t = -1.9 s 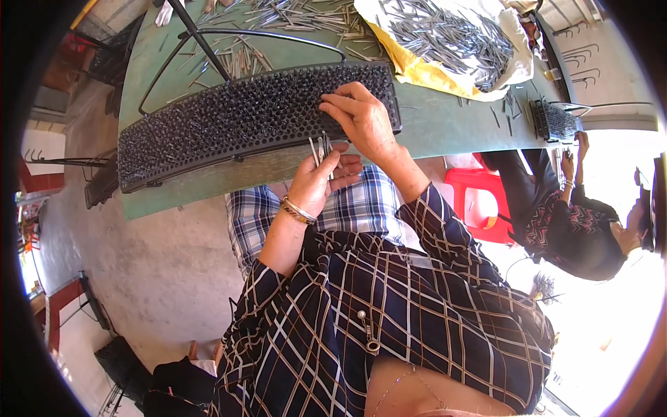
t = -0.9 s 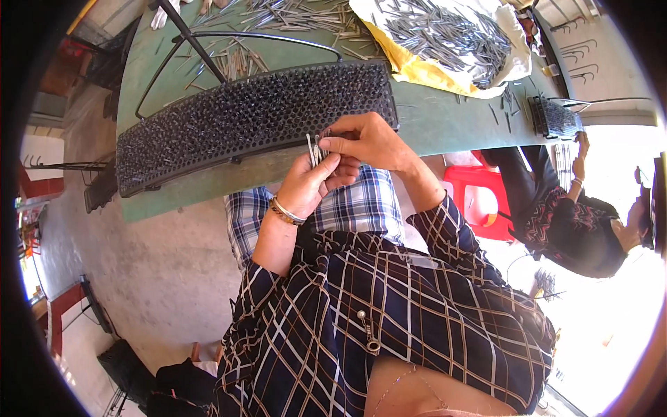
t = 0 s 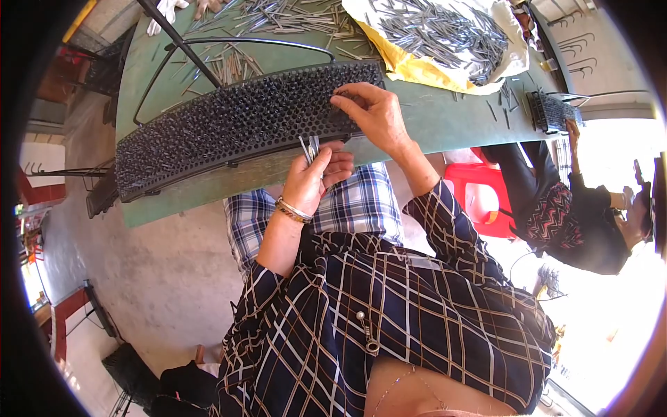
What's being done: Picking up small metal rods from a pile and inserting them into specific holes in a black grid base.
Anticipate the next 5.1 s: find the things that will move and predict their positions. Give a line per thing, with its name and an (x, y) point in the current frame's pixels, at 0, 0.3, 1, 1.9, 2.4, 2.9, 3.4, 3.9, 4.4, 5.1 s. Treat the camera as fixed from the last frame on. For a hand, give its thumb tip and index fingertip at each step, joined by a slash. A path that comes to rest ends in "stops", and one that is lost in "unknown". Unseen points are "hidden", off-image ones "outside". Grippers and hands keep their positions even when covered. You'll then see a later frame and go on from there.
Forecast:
right hand: (338, 102)/(340, 95) (337, 104)/(338, 96) (337, 104)/(338, 96) (339, 126)/(338, 123) (339, 101)/(340, 95) (338, 104)/(338, 97) (336, 106)/(335, 97) (337, 104)/(335, 95) (333, 110)/(331, 101) (333, 111)/(331, 104)

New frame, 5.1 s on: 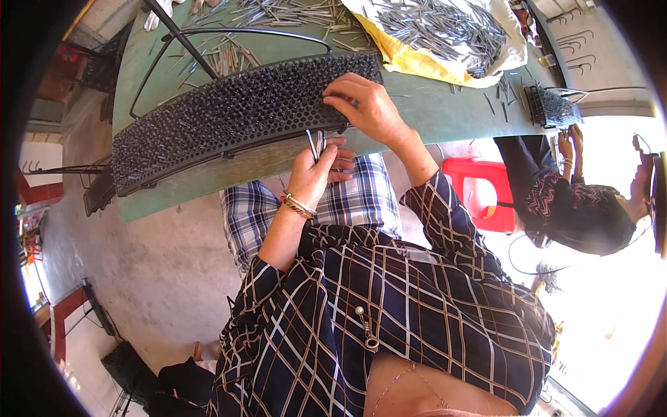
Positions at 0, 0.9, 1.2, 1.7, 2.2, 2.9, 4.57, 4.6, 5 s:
left hand: (334, 144)/(343, 142) (327, 144)/(339, 143) (339, 146)/(353, 154) (321, 145)/(334, 151) (312, 148)/(327, 144) (316, 153)/(330, 149) (318, 146)/(333, 145) stops
right hand: (331, 101)/(328, 94) (346, 101)/(346, 89) (338, 134)/(336, 135) (306, 98)/(307, 90) (309, 107)/(307, 91) (309, 118)/(297, 107) (315, 110)/(315, 101) stops

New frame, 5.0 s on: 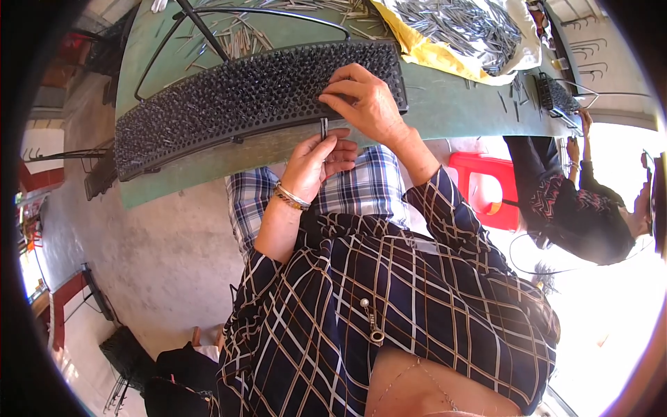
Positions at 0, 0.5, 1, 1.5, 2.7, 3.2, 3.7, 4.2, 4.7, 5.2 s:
left hand: (332, 136)/(346, 134) (329, 133)/(345, 132) (327, 134)/(348, 132) (329, 143)/(340, 135) (326, 146)/(336, 138) (322, 148)/(331, 140) (367, 33)/(372, 29) (436, 60)/(443, 24) (438, 60)/(435, 36) (437, 55)/(437, 44)
right hand: (328, 98)/(327, 87) (325, 100)/(321, 90) (325, 113)/(326, 101) (318, 94)/(317, 86) (310, 108)/(307, 95) (311, 95)/(306, 80) (429, 90)/(428, 90) (419, 92)/(419, 94) (417, 90)/(417, 92) (419, 96)/(419, 96)

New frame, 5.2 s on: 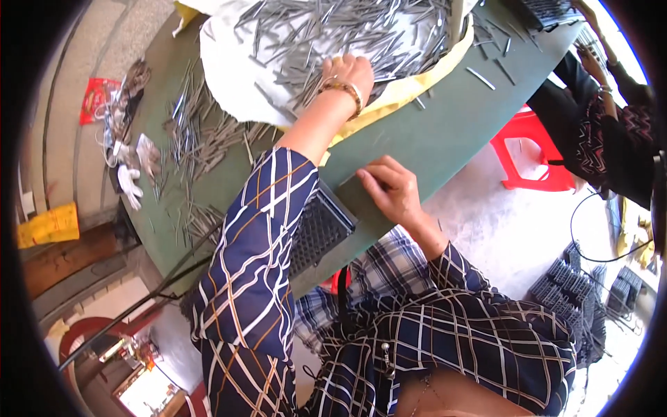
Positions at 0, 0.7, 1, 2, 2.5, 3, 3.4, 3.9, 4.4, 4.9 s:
thick bunch of metal rods: hidden (310, 54) (303, 36) (331, 92) (346, 253) (324, 267) (313, 274) (310, 275) (309, 278) (305, 283)
single thin metal rod: hidden hidden hidden hidden hidden (316, 241) (283, 249) hidden hidden hidden
left hand: (368, 78)/(359, 62) (321, 39)/(326, 45) (302, 11)/(313, 18) (355, 74)/(358, 76) (363, 260)/(364, 262) (338, 272)/(342, 274) (325, 280)/(328, 278) (321, 280)/(327, 272) (321, 282)/(325, 282) (316, 285)/(321, 286)
right hand: (366, 173)/(368, 171) (363, 174)/(366, 172) (380, 104)/(369, 106) (315, 33)/(293, 43) (344, 225)/(333, 218) (319, 231)/(309, 215) (285, 241)/(271, 232) (293, 252)/(277, 251) (295, 253)/(276, 254) (306, 258)/(299, 246)

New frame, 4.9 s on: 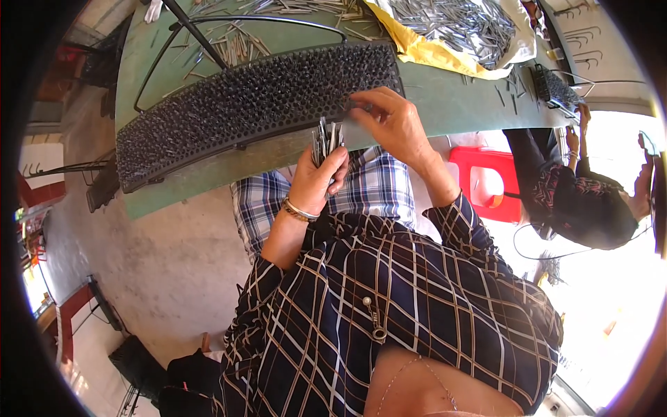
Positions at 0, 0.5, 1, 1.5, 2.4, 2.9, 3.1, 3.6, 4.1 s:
single thin metal rod: hidden hidden hidden hidden (337, 131) (334, 97) (334, 96) hidden hidden
right hand: (357, 112)/(355, 100) (350, 103)/(346, 94) (335, 121)/(336, 119) (333, 90)/(331, 76) (341, 118)/(339, 118) (342, 88)/(341, 79) (340, 92)/(341, 83) (337, 103)/(337, 93) (336, 108)/(335, 96)

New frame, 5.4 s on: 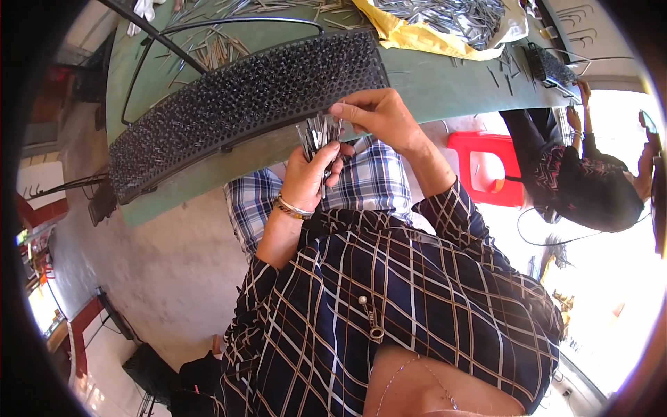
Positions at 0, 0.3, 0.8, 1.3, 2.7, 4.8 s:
thick bunch of metal rods: (320, 140) (325, 137) (318, 138) (321, 136) (333, 132) (335, 132)
single thin metal rod: hidden hidden hidden (325, 119) (351, 74) hidden
left hand: (335, 142)/(340, 139) (340, 139)/(348, 133) (333, 143)/(340, 139) (337, 140)/(342, 140) (345, 136)/(346, 142) (348, 136)/(351, 142)
right hand: (339, 109)/(335, 111) (339, 78)/(338, 63) (319, 98)/(315, 83) (330, 118)/(331, 114) (360, 63)/(357, 55) (346, 80)/(347, 72)

